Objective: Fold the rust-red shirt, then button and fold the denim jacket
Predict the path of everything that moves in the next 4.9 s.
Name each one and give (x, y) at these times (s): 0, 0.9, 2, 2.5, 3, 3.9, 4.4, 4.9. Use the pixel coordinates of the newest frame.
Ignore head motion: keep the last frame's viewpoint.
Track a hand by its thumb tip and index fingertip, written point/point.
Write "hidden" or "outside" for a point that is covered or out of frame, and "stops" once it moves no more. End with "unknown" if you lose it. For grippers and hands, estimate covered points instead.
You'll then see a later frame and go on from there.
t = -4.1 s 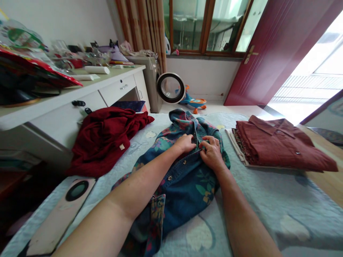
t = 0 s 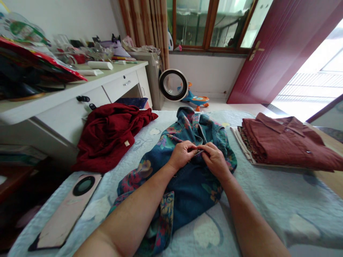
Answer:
left hand: (198, 150)/(199, 151) (196, 151)/(196, 152) (197, 155)/(198, 155) (195, 151)/(195, 154) (198, 156)/(196, 151) (192, 150)/(184, 153) (187, 152)/(183, 143) (184, 141)/(189, 133)
right hand: (202, 151)/(195, 149) (201, 153)/(196, 152) (202, 154)/(199, 155) (199, 153)/(202, 156) (201, 152)/(201, 152) (204, 152)/(199, 150) (206, 152)/(202, 151) (197, 149)/(202, 145)

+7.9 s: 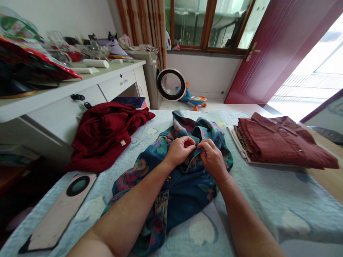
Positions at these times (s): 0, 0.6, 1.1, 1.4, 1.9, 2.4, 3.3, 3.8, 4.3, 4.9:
left hand: (197, 146)/(196, 146) (198, 148)/(196, 146) (198, 147)/(198, 147) (198, 146)/(197, 146) (196, 147)/(196, 146) (202, 158)/(200, 147) (192, 150)/(194, 150) (193, 150)/(196, 151) (199, 156)/(198, 150) (195, 156)/(198, 151)
right hand: (204, 151)/(196, 149) (204, 151)/(197, 149) (202, 151)/(196, 147) (200, 151)/(195, 144) (199, 151)/(193, 148) (202, 150)/(195, 147) (197, 152)/(194, 153) (199, 152)/(197, 156) (199, 152)/(199, 156) (198, 153)/(200, 154)

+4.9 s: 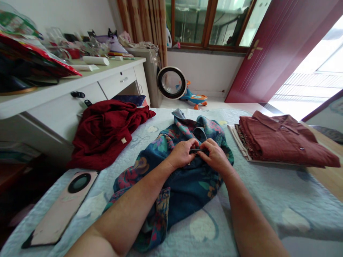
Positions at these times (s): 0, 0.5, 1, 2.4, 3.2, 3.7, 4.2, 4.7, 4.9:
left hand: (196, 154)/(199, 149) (196, 153)/(199, 152) (195, 152)/(202, 146) (184, 148)/(185, 149) (194, 142)/(198, 140) (197, 150)/(199, 140) (195, 151)/(200, 139) stops
right hand: (199, 152)/(201, 152) (207, 151)/(201, 150) (211, 144)/(204, 142) (210, 143)/(204, 140) (209, 144)/(204, 142) (206, 146)/(202, 146) (211, 144)/(209, 144) (209, 147)/(206, 146) (207, 147)/(202, 143)

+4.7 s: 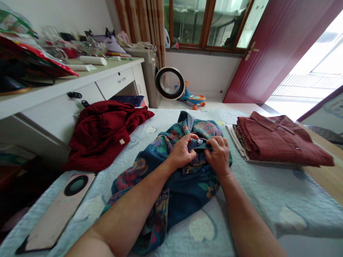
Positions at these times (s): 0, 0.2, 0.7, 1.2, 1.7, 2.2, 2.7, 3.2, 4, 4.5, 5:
left hand: (193, 152)/(199, 141) (193, 151)/(198, 142) (193, 146)/(195, 143) (193, 146)/(196, 143) (196, 145)/(194, 143) (197, 145)/(194, 143) (197, 144)/(197, 145) (196, 151)/(197, 148) (196, 152)/(197, 150) (196, 154)/(198, 150) (195, 151)/(191, 154)
right hand: (207, 147)/(205, 146) (205, 147)/(201, 143) (205, 149)/(200, 147) (199, 149)/(195, 150) (199, 150)/(194, 149) (199, 149)/(193, 144) (199, 149)/(194, 145) (200, 151)/(194, 149) (200, 152)/(197, 153) (197, 151)/(198, 150) (199, 146)/(203, 139)

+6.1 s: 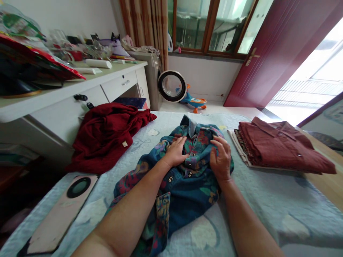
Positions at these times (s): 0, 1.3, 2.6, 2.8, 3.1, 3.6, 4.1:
left hand: (189, 155)/(187, 138) (188, 141)/(185, 132) (194, 132)/(193, 131) (187, 131)/(185, 130) (193, 132)/(190, 124) (190, 121)/(190, 118) (183, 142)/(188, 134)
right hand: (212, 149)/(209, 141) (201, 152)/(200, 147) (230, 148)/(229, 146) (233, 148)/(234, 146) (230, 148)/(232, 146) (232, 149)/(232, 146) (225, 149)/(234, 144)

